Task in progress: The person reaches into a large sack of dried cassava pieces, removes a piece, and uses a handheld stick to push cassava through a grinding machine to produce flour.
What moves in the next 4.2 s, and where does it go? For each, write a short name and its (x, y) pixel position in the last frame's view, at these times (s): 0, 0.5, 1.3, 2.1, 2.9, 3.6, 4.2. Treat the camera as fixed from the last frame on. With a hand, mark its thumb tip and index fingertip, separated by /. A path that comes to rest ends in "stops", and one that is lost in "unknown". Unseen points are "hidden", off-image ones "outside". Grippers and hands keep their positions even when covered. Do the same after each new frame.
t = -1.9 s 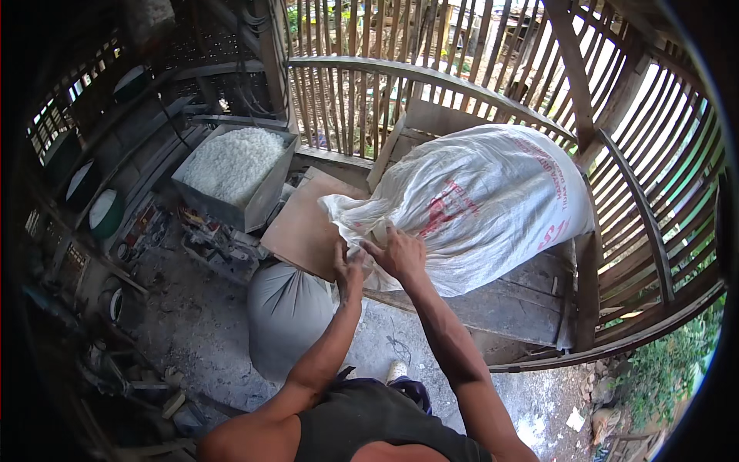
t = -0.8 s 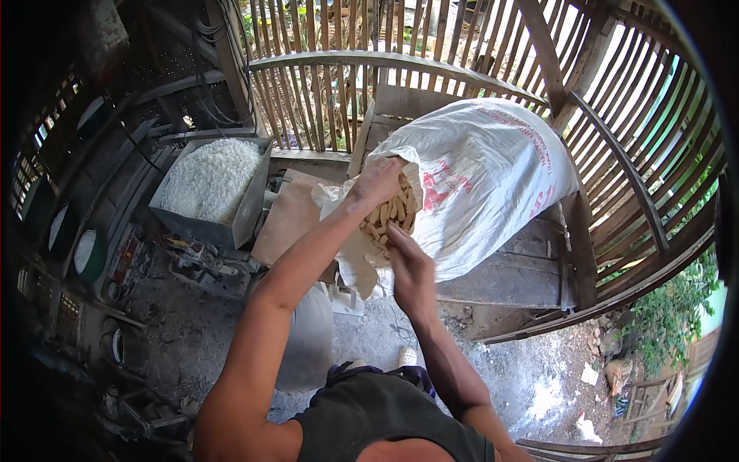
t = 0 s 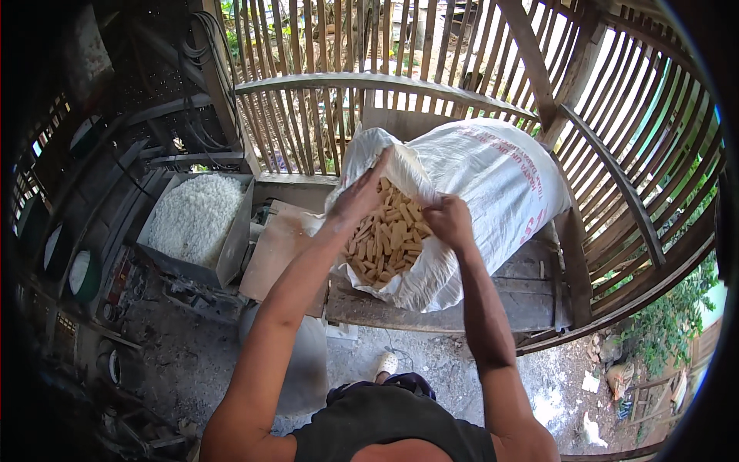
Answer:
left hand: (389, 192)/(392, 151) (370, 169)/(358, 179) (355, 167)/(351, 154) (403, 158)/(397, 158) (415, 160)/(406, 147) (378, 175)/(369, 176) (461, 183)/(454, 182)
right hand: (434, 211)/(429, 200) (478, 191)/(479, 178) (402, 284)/(437, 266) (448, 219)/(440, 223) (444, 180)/(448, 182) (454, 238)/(466, 223) (456, 255)/(481, 244)

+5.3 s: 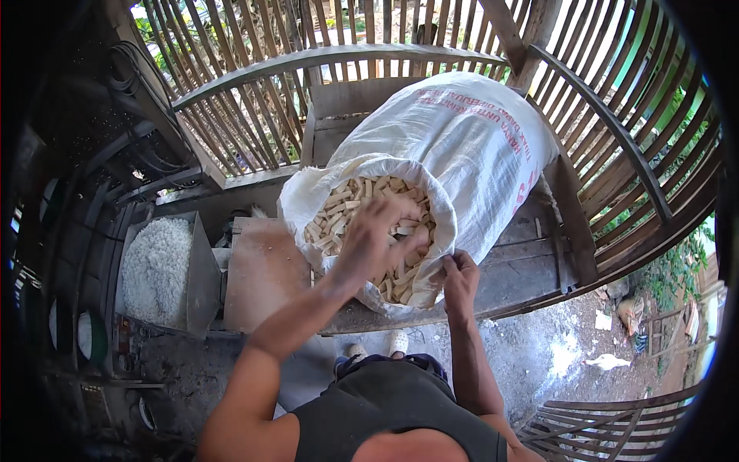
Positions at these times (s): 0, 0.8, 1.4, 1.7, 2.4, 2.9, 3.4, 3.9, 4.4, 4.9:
large white woven sack of dried cassava pieces: (433, 179) (426, 185) (414, 184) (424, 181) (417, 184) (423, 188) (428, 182) (422, 183) (406, 186) (402, 193)
left hand: (427, 240)/(415, 215) (375, 313)/(367, 308) (351, 292)/(336, 279) (348, 294)/(344, 276) (324, 287)/(332, 284) (306, 204)/(291, 198) (305, 194)/(302, 198) (306, 207)/(314, 222) (289, 197)/(303, 213) (265, 216)/(268, 229)
right hand: (449, 256)/(442, 256) (486, 251)/(484, 240) (313, 244)/(289, 251) (321, 218)/(305, 224) (315, 200)/(309, 189) (306, 179)/(313, 182) (431, 251)/(462, 221) (447, 238)/(456, 231) (471, 263)/(496, 251) (417, 257)/(407, 267)

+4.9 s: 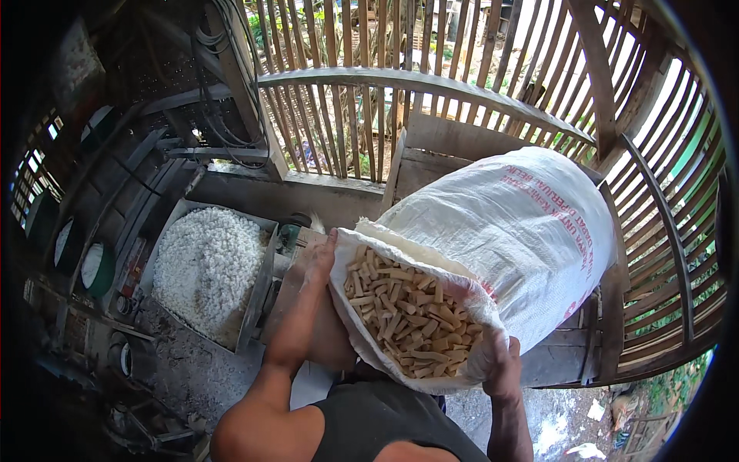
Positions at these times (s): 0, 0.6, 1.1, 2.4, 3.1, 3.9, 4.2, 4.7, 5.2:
left hand: (335, 233)/(332, 244) (454, 249)/(450, 247) (463, 234)/(456, 215) (349, 346)/(344, 345) (279, 309)/(255, 296) (287, 311)/(261, 292) (285, 319)/(266, 299) (285, 319)/(263, 297) (286, 309)/(260, 295)
right hand: (493, 336)/(475, 339) (503, 329)/(511, 322) (498, 237)/(489, 255) (379, 347)/(378, 331) (372, 418)/(367, 404) (375, 425)/(377, 407) (372, 427)/(375, 408) (380, 425)/(384, 408) (371, 425)/(375, 408)

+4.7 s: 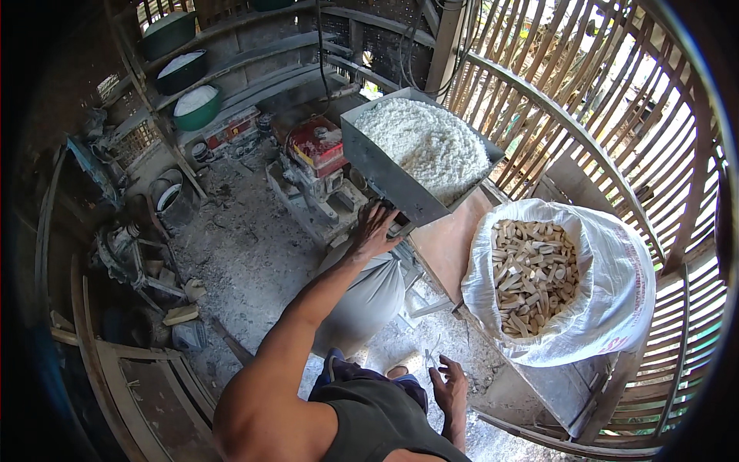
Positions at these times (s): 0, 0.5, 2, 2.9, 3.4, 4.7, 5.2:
left hand: (400, 239)/(398, 209) (406, 232)/(393, 207) (406, 231)/(394, 206) (406, 229)/(389, 204) (397, 226)/(393, 213) (412, 115)/(419, 114) (396, 100)/(401, 95)
right hand: (432, 372)/(443, 359) (425, 368)/(436, 355) (423, 377)/(435, 365) (424, 375)/(434, 363) (416, 362)/(425, 348) (452, 123)/(450, 126) (416, 101)/(414, 104)

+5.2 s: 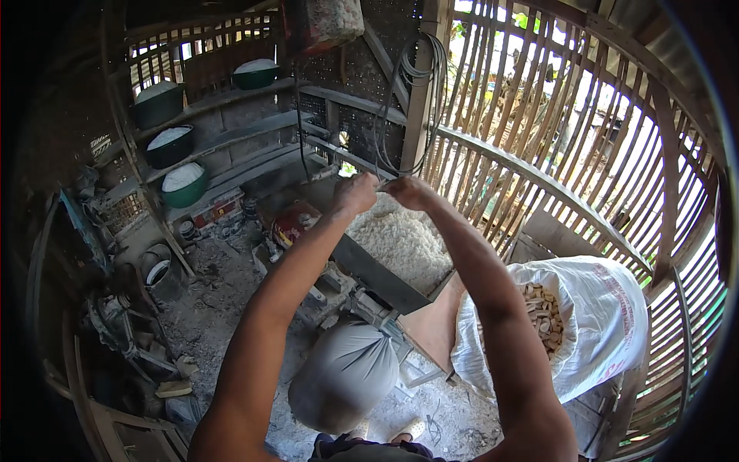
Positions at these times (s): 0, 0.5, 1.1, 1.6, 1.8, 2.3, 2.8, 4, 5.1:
flat wooden stick: hidden hidden hidden hidden hidden hidden (615, 426) (472, 392) (385, 341)
left hand: (369, 192)/(374, 186) (382, 217)/(385, 212) (400, 192)/(395, 189) (399, 142)/(414, 166) (394, 145)/(398, 161) (346, 320)/(345, 315) (445, 364)/(464, 372) (421, 412)/(420, 412) (347, 391)/(351, 394)
right hand: (388, 191)/(386, 193) (434, 223)/(425, 224) (422, 195)/(423, 198) (419, 176)/(410, 173) (394, 194)/(393, 180) (452, 337)/(452, 331) (436, 400)/(456, 377) (463, 418)/(459, 413) (420, 369)/(417, 374)

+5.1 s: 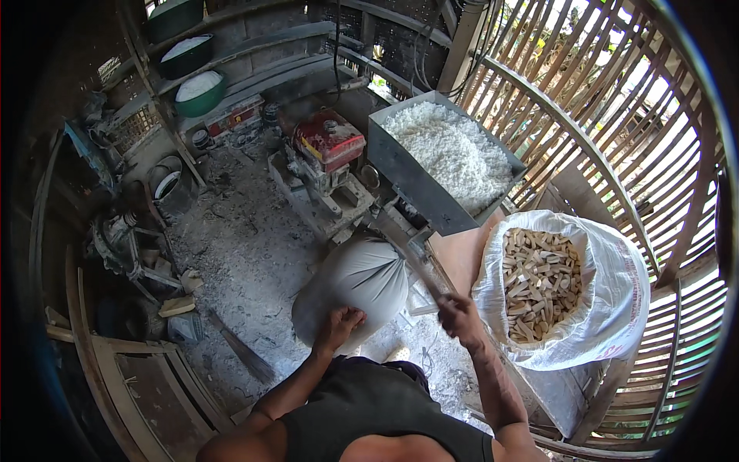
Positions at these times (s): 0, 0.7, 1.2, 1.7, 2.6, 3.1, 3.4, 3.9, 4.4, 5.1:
flat wooden stick: (420, 263) (432, 263) (587, 378) hidden hidden hidden hidden hidden hidden hidden
left hand: (360, 313)/(362, 317) (364, 300)/(363, 297) (407, 231)/(395, 210) (417, 263)/(416, 260) (481, 57)/(459, 72) (415, 147)/(410, 139) (429, 149)/(427, 125) (407, 227)/(406, 209) stops
right hand: (440, 300)/(436, 304) (441, 306)/(435, 308) (557, 397)/(554, 386) (536, 344)/(551, 327) (536, 100)/(514, 91) (537, 213)/(540, 201) (494, 297)/(497, 289) (498, 332)/(500, 324) (488, 343)/(490, 334) (480, 344)/(485, 335)

